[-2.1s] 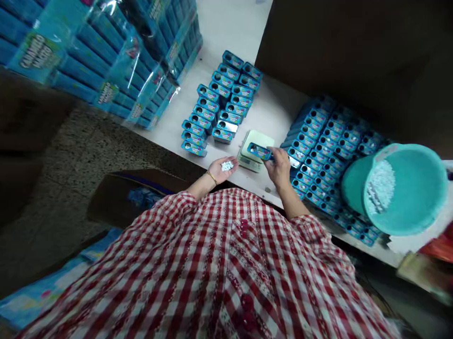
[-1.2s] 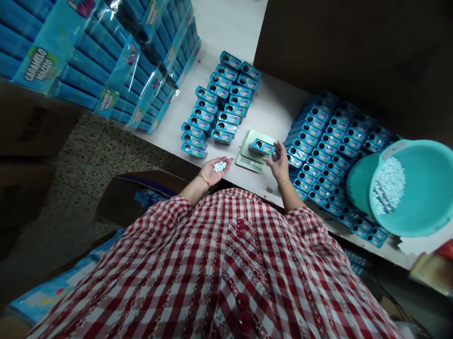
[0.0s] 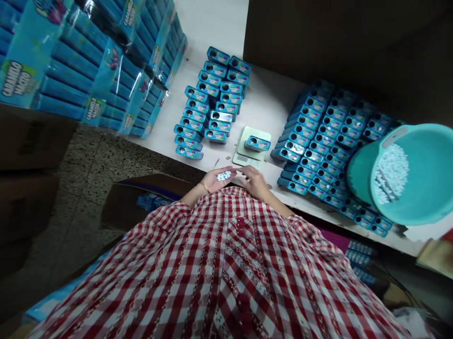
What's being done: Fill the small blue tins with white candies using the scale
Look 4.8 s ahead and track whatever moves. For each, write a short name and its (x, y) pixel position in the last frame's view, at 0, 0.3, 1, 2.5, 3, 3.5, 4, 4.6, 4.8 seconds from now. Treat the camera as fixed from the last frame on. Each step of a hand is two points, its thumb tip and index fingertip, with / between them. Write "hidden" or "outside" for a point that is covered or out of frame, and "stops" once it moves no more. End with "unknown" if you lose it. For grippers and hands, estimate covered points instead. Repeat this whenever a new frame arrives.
small blue tin: (258, 143) (258, 143) (258, 143) (257, 143) (256, 143) (256, 144) (210, 145) stops
small blue tin: (290, 156) (290, 156) (290, 156) (290, 156) (290, 156) (290, 156) (290, 156) (276, 155) (257, 146)
handful of white candies: (224, 176) (225, 178) (231, 160) (209, 174) (209, 173) (208, 174) (207, 169) (212, 170) (213, 172)
left hand: (226, 170)/(232, 166) (227, 169)/(235, 166) (234, 151)/(242, 148) (209, 168)/(216, 162) (210, 166)/(217, 161) (208, 166)/(214, 163) (209, 161)/(213, 159) (215, 161)/(218, 160) (215, 164)/(219, 163)
right hand: (238, 177)/(236, 171) (233, 178)/(226, 176) (254, 144)/(250, 142) (259, 151)/(266, 137) (262, 145)/(266, 138) (259, 150)/(262, 141) (227, 150)/(225, 141) (281, 159)/(275, 156) (261, 153)/(255, 150)

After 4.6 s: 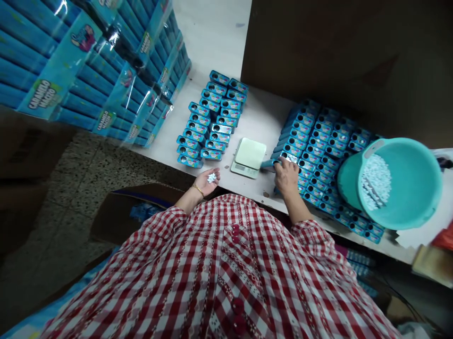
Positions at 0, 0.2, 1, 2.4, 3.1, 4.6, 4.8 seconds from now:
small blue tin: (272, 164) (254, 156) (255, 156) (255, 156) (252, 156) (252, 152) (252, 152)
handful of white candies: (212, 178) (212, 180) (211, 179) (224, 178) (202, 182) (219, 183) (220, 186)
left hand: (215, 170)/(218, 168) (215, 172)/(218, 171) (212, 171)/(218, 168) (226, 167)/(230, 169) (203, 175)/(204, 176) (220, 175)/(227, 171) (222, 177)/(230, 175)
right hand: (277, 168)/(271, 165) (258, 162)/(253, 159) (273, 162)/(270, 158) (243, 166)/(239, 163) (256, 161)/(256, 152) (231, 178)/(225, 172) (226, 188)/(219, 184)

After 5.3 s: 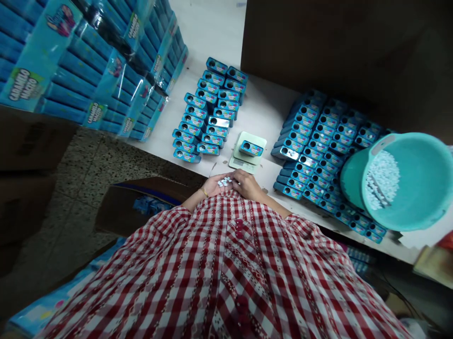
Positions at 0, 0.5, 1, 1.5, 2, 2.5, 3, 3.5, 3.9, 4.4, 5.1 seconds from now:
small blue tin: (251, 148) (251, 148) (251, 148) (251, 148) (251, 148) (251, 148) (251, 148) (251, 148) (251, 148) (250, 147) (207, 158)
handful of white candies: (224, 182) (219, 176) (221, 183) (221, 185) (226, 180) (225, 168) (223, 182) (222, 181) (221, 181) (220, 181) (207, 175)
left hand: (226, 175)/(233, 173) (221, 170)/(229, 165) (224, 175)/(231, 175) (225, 176)/(229, 177) (230, 172)/(235, 171) (227, 161)/(234, 157) (226, 173)/(236, 171) (225, 173)/(234, 173) (224, 174)/(232, 172) (222, 174)/(227, 174) (209, 168)/(211, 167)
right hand: (233, 181)/(229, 181) (251, 148)/(247, 146) (228, 185)/(224, 184) (227, 185)/(223, 183) (235, 177)/(229, 176) (251, 148)/(246, 147) (230, 184)/(223, 181) (252, 156)/(249, 155) (255, 144)/(253, 143) (254, 155)/(255, 145) (210, 165)/(211, 156)

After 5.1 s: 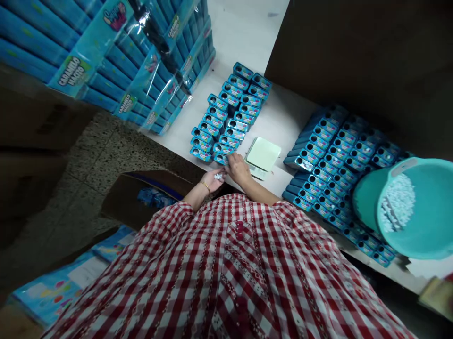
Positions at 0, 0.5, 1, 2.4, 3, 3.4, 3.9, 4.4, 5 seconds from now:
small blue tin: (304, 164) (303, 163) (268, 158) (266, 157) (265, 156) (257, 159) (262, 159) (275, 156) (268, 158)
handful of white candies: (218, 176) (224, 178) (228, 177) (226, 179) (231, 175) (239, 164) (245, 160) (243, 162) (234, 183)
left hand: (221, 169)/(223, 168) (227, 172)/(230, 171) (231, 172)/(234, 171) (227, 173)/(234, 172) (231, 166)/(239, 164) (243, 153)/(251, 153) (249, 150)/(253, 150) (245, 153)/(249, 152) (237, 175)/(243, 173)
right hand: (223, 166)/(225, 158) (298, 169)/(298, 163) (268, 162)/(263, 162) (273, 165)/(278, 155) (266, 161)/(267, 154) (251, 171)/(244, 165) (262, 166)/(254, 156) (274, 163)/(278, 154) (242, 187)/(238, 179)

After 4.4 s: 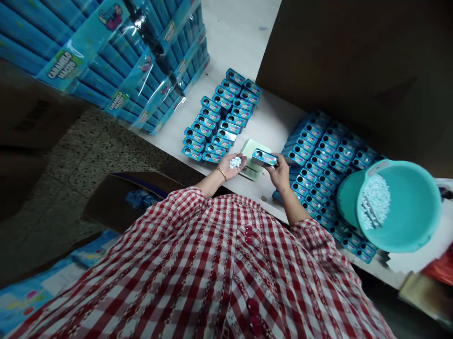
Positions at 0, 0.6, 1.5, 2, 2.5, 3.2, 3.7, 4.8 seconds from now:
small blue tin: (265, 157) (259, 158) (259, 158) (259, 158) (259, 158) (259, 158) (233, 170) (212, 166)
handful of white candies: (235, 163) (225, 183) (225, 185) (230, 178) (239, 165) (212, 180) (208, 183) (225, 179)
left hand: (237, 154)/(241, 153) (229, 175)/(235, 174) (230, 177)/(233, 178) (234, 171)/(240, 168) (241, 158)/(248, 155) (214, 173)/(220, 170) (209, 176)/(211, 175) (227, 172)/(233, 171)
right hand: (264, 163)/(268, 155) (233, 187)/(230, 179) (231, 188)/(227, 187) (237, 180)/(233, 174) (255, 159)/(251, 156) (267, 167)/(271, 156) (236, 175)/(235, 167) (260, 163)/(256, 162)

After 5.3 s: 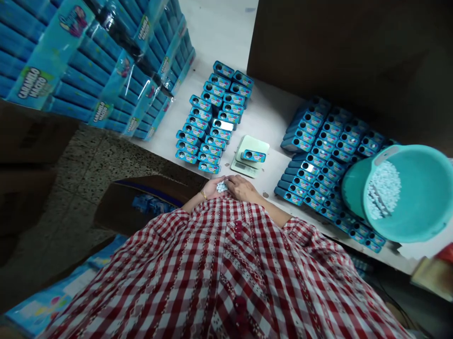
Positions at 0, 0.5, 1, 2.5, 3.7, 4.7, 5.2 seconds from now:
small blue tin: (253, 156) (253, 156) (253, 156) (253, 156) (253, 156) (268, 109) (252, 143)
handful of white candies: (222, 186) (221, 187) (225, 182) (226, 180) (222, 183) (220, 179) (236, 152)
left hand: (225, 177)/(233, 176) (225, 179)/(232, 177) (228, 174)/(235, 174) (229, 171)/(237, 170) (226, 175)/(230, 175) (225, 173)/(226, 171) (238, 141)/(243, 139)
right hand: (227, 188)/(223, 184) (229, 187)/(225, 187) (247, 168)/(244, 165) (249, 162)/(244, 159) (263, 160)/(261, 155) (268, 117)/(269, 106) (258, 152)/(253, 140)

